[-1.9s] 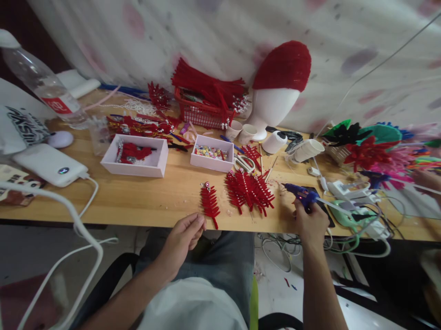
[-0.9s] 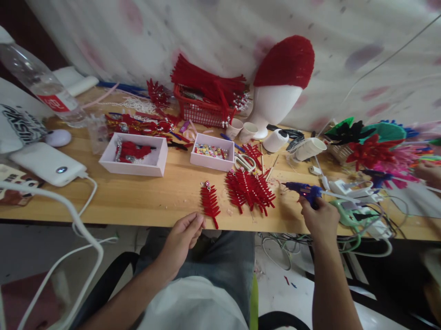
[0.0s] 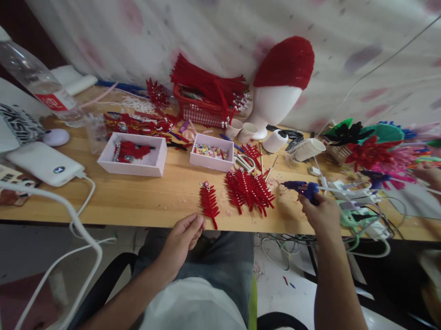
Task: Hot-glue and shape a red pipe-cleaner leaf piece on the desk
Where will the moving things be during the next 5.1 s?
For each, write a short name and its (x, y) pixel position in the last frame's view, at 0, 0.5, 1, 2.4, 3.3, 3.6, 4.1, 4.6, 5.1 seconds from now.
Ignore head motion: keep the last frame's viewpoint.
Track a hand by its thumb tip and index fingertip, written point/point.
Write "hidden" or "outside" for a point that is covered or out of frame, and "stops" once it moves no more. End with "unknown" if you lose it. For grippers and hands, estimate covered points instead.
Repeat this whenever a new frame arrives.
left hand: (207, 216)/(202, 230) (207, 217)/(202, 232) (207, 214)/(201, 229) (216, 208)/(214, 227) (209, 215)/(211, 217) (210, 213)/(210, 212) stops

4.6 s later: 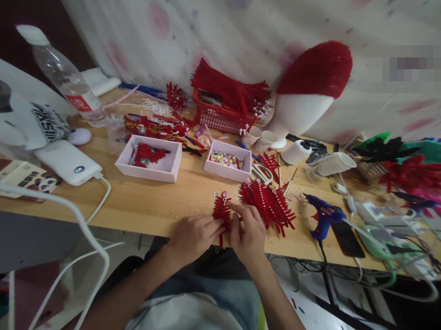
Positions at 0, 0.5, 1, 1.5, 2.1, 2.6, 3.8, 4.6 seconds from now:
blue hot glue gun: (325, 213) (325, 213) (325, 213) (325, 213) (325, 213) (336, 220) (260, 228) (254, 227)
left hand: (222, 228)/(223, 228) (222, 228)/(223, 227) (222, 228)/(223, 228) (222, 228)/(223, 228) (197, 225)/(200, 217) (186, 217)/(187, 233) (207, 205)/(212, 211) (211, 232)/(225, 225)
right hand: (236, 217)/(228, 208) (235, 218)/(227, 207) (234, 217)/(226, 205) (235, 220)/(226, 209) (349, 250)/(360, 244) (325, 218)/(322, 223) (257, 237)/(252, 233) (251, 235)/(250, 234)

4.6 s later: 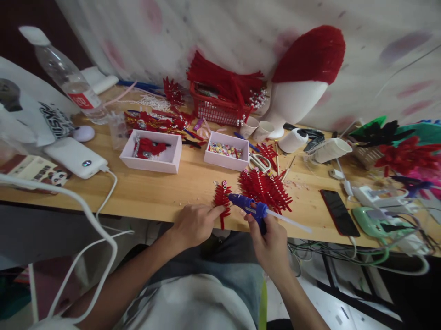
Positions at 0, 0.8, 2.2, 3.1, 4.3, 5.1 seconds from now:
blue hot glue gun: (252, 208) (251, 209) (250, 210) (253, 211) (318, 200) (318, 200)
left hand: (213, 217)/(226, 210) (212, 217)/(226, 207) (213, 216)/(226, 208) (213, 216)/(224, 210) (210, 227)/(211, 224) (229, 219)/(220, 238)
right hand: (250, 216)/(249, 216) (249, 217)/(249, 218) (249, 220)/(249, 221) (252, 220)/(251, 219) (338, 223)/(350, 224) (230, 231)/(223, 229)

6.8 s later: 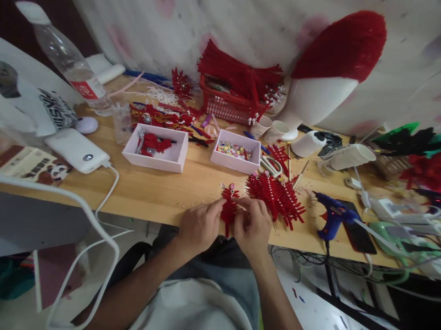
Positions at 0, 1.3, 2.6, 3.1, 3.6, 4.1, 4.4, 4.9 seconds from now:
blue hot glue gun: (335, 212) (335, 212) (265, 222) (260, 223) (261, 222) (260, 222) (260, 223) (262, 220)
left hand: (217, 210)/(225, 200) (209, 194)/(212, 203) (230, 218)/(228, 211) (231, 220)/(228, 214) stops
right hand: (242, 212)/(235, 202) (358, 248)/(373, 244) (262, 236)/(261, 231) (260, 235)/(259, 232) (259, 234)/(258, 226) stops

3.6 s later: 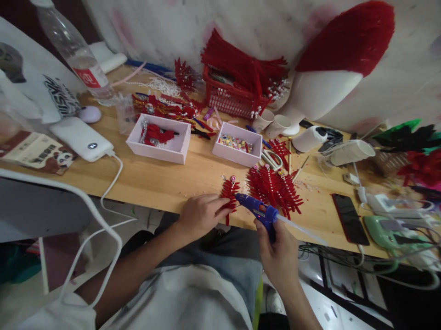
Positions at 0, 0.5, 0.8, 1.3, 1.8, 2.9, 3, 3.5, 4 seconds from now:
blue hot glue gun: (260, 211) (260, 211) (259, 212) (262, 208) (352, 232) (328, 201) stops
left hand: (232, 209)/(230, 203) (233, 209)/(229, 204) (233, 208)/(229, 204) (234, 209)/(229, 206) (221, 198)/(222, 203) (229, 214)/(215, 237) (237, 222)/(224, 242) (233, 218)/(220, 235) (223, 198)/(219, 214)
right hand: (258, 222)/(258, 215) (258, 222)/(258, 215) (257, 224)/(257, 216) (258, 220)/(256, 217) (325, 233)/(327, 229) (333, 243)/(346, 244) (305, 251)/(309, 247) (231, 231)/(224, 227) (245, 197)/(238, 195)

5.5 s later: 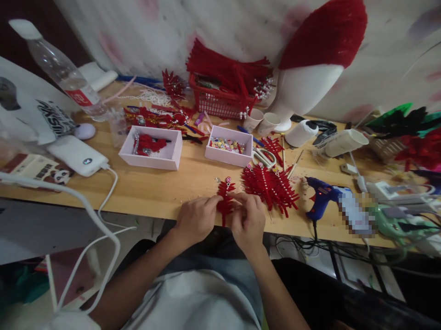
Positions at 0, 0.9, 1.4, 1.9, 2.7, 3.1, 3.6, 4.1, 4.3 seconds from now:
blue hot glue gun: (322, 194) (322, 194) (322, 194) (322, 194) (322, 209) (257, 201) (248, 193) (244, 195) (243, 195)
red pipe-cleaner leaf piece: (225, 198) (222, 194) (221, 181) stops
left hand: (213, 207)/(222, 200) (199, 180)/(202, 188) (204, 187)/(205, 182) (210, 191)/(204, 205) (218, 200)/(221, 199) (217, 201)/(221, 201) (217, 202)/(223, 201) stops
right hand: (239, 210)/(231, 196) (225, 215)/(219, 215) (226, 199)/(222, 199) (318, 214)/(336, 212) (304, 212)/(298, 212) (248, 208)/(244, 206) (245, 201)/(242, 200) (243, 203)/(240, 204) (243, 203)/(240, 204)

